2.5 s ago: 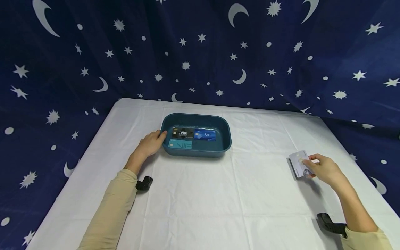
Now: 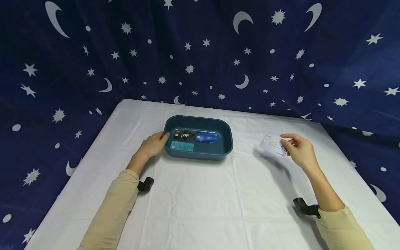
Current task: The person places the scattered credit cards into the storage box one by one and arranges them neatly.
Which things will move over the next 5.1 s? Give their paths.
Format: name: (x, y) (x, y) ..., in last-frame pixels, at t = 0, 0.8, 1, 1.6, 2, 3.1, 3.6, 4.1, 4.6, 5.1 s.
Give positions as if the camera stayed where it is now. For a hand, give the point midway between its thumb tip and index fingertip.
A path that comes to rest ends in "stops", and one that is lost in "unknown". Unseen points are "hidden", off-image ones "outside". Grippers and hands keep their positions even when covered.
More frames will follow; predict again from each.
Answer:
white VIP card: (274, 145) (262, 139) (259, 139) (245, 131) (237, 130) (228, 133) (226, 135) (225, 135) (222, 137) (220, 139)
right hand: (289, 138) (275, 132) (272, 132) (257, 123) (248, 123) (238, 125) (235, 126) (234, 127) (230, 129) (227, 130)

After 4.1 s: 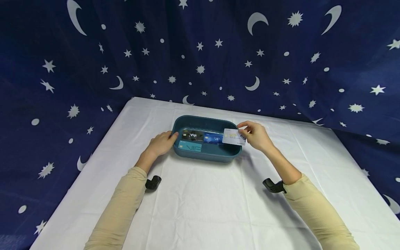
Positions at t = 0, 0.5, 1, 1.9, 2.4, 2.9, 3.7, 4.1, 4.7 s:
white VIP card: (234, 137) (231, 138) (229, 141) (225, 147) (223, 149) (220, 150) stops
right hand: (244, 129) (240, 131) (236, 132) (229, 138) (227, 144) (227, 147) stops

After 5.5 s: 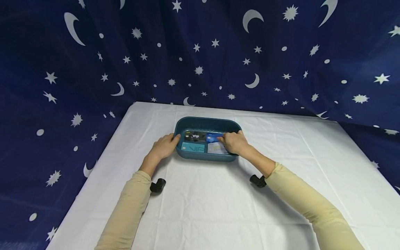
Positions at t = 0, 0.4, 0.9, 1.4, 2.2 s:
right hand: (225, 143) (225, 142) (228, 145) (229, 143) (230, 136)

